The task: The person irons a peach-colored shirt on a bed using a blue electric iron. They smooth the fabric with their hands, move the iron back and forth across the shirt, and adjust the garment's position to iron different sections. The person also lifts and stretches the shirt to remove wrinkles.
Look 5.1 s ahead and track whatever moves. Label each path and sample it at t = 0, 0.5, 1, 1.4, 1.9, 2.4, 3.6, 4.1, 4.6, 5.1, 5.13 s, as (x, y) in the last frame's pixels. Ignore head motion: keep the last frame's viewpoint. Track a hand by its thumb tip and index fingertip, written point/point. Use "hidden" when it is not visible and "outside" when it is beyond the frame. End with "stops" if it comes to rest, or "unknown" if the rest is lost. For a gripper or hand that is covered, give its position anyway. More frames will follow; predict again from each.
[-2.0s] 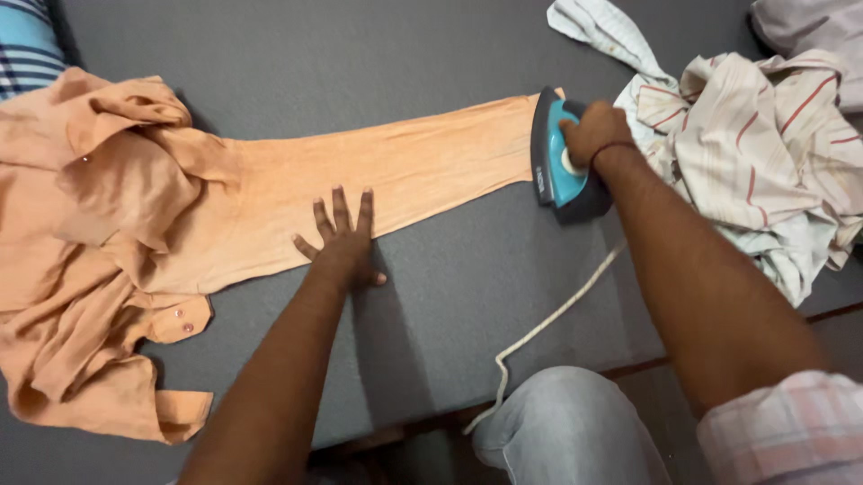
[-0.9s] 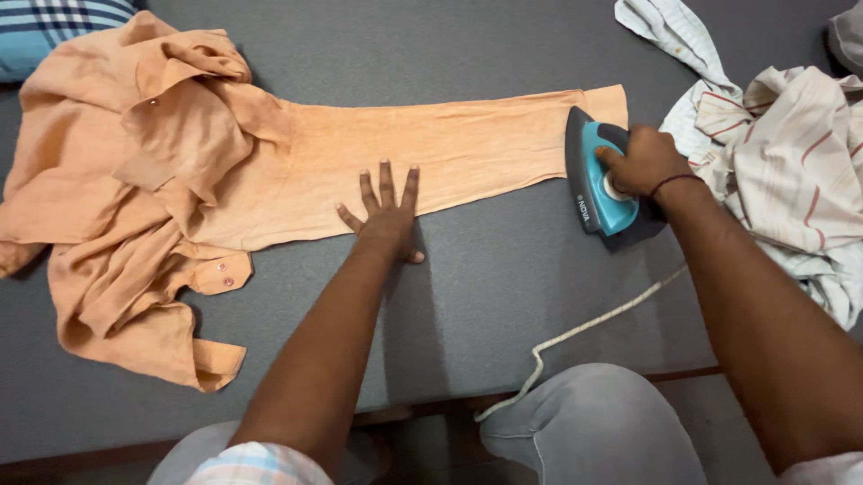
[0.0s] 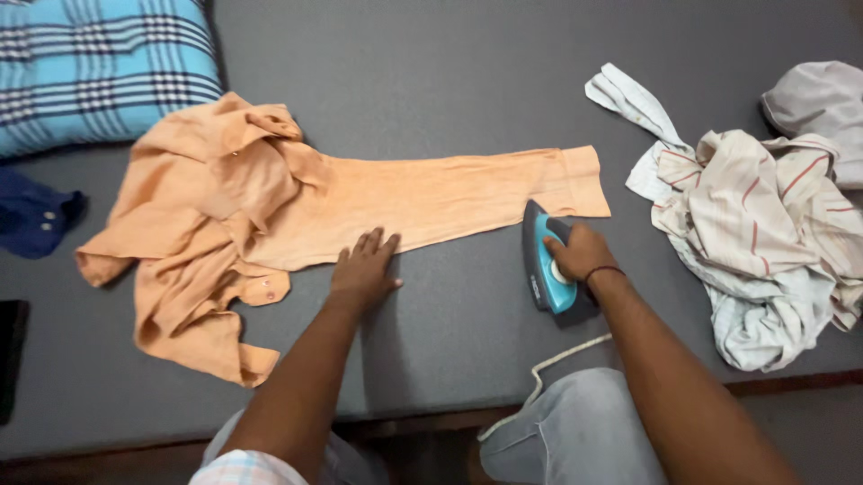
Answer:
peach shirt: (276, 222) (280, 204) (278, 205) (277, 199) (286, 180) (296, 175) (433, 197) (437, 154) (367, 178) (388, 240) (386, 239)
blue electric iron: (550, 263) (552, 201) (653, 174) (690, 175) (686, 181) (670, 187) hidden hidden hidden hidden hidden
left hand: (399, 286)/(395, 234) (315, 268)/(296, 233) (289, 257)/(294, 258) (285, 247)/(284, 237) (396, 190)/(381, 187) (446, 124)/(443, 116) (429, 95)/(425, 98) outside unknown
right hand: (547, 240)/(568, 237) (557, 212)/(566, 198) (627, 200)/(658, 187) (649, 200)/(693, 188) (631, 208)/(664, 198) (618, 224)/(651, 227) (530, 63)/outside (602, 60)/(635, 5) outside outside outside

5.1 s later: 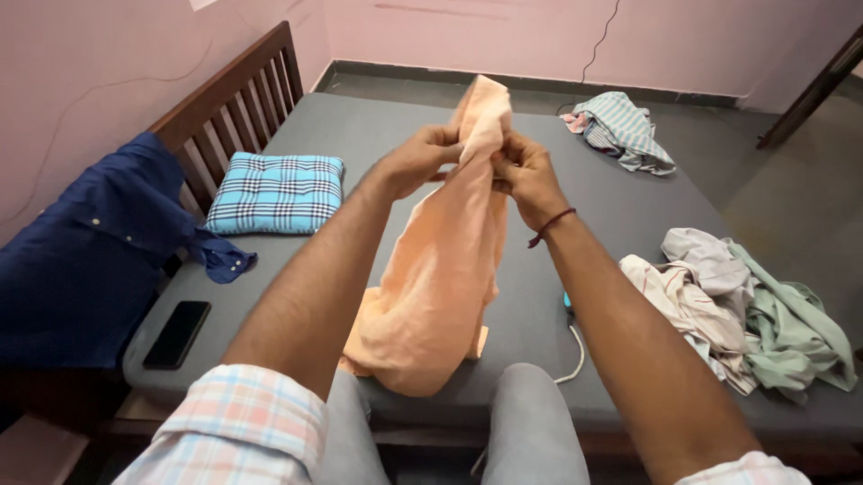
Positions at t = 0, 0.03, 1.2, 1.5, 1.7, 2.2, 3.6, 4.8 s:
peach shirt: (438, 269) (437, 269) (414, 232) (403, 208) (396, 206) (411, 214) (387, 234) (386, 251)
left hand: (472, 149)/(481, 147) (471, 150)/(480, 148) (450, 46)/(443, 14) (410, 4)/outside (379, 9)/outside (404, 32)/outside (321, 119)/(321, 89) (415, 117)/(410, 115)
right hand: (492, 152)/(483, 147) (492, 153)/(483, 148) (432, 214)/(451, 205) (411, 236)/(435, 227) (452, 220)/(464, 225) (498, 204)/(506, 187) (458, 154)/(453, 163) (422, 203)/(434, 207)

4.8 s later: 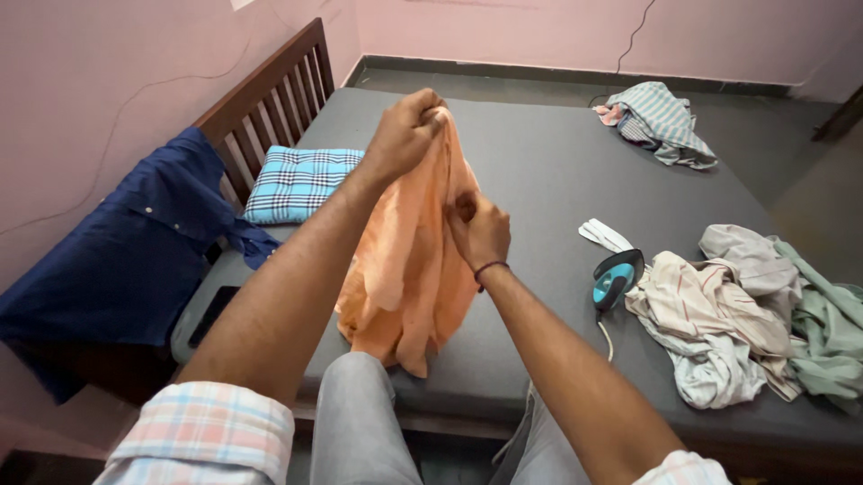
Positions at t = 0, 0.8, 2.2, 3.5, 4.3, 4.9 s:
peach shirt: (411, 249) (400, 244) (390, 234) (379, 211) (345, 205) (348, 222)
left hand: (443, 115)/(439, 112) (418, 104)/(414, 107) (407, 128)/(408, 123) (383, 86)/(378, 81) (304, 85)/(295, 87) (299, 104)/(291, 105)
right hand: (448, 202)/(460, 206) (456, 186)/(455, 188) (482, 188)/(488, 182) (511, 245)/(518, 234) (586, 240)/(592, 227) (590, 261)/(582, 251)

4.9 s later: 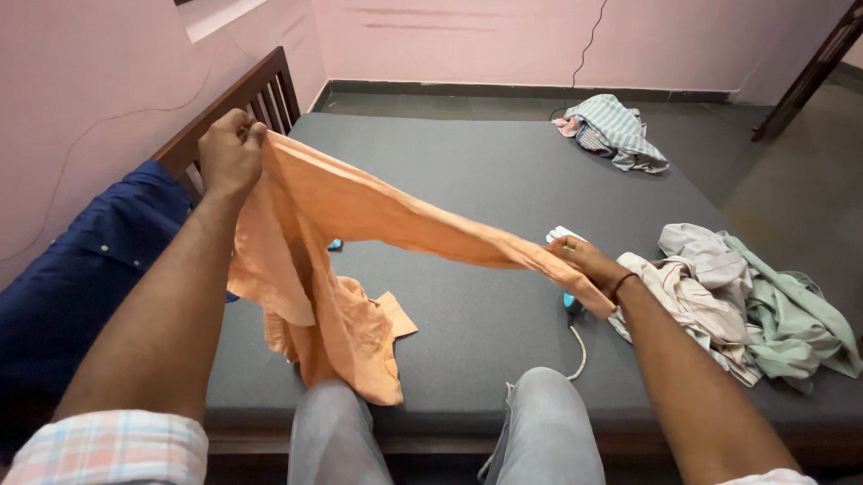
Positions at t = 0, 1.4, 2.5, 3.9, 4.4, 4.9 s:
peach shirt: (317, 236) (303, 247) (309, 259) (316, 264) stops
left hand: (261, 124)/(253, 125) (259, 147)/(252, 149) (263, 162)/(258, 164) (283, 189)/(277, 184) (279, 182)/(273, 179) (282, 185)/(272, 189)
right hand: (555, 260)/(548, 251) (581, 246)/(580, 248) (622, 223)/(614, 227) (626, 233)/(623, 228) (615, 244)/(617, 229) (625, 226)/(627, 232)

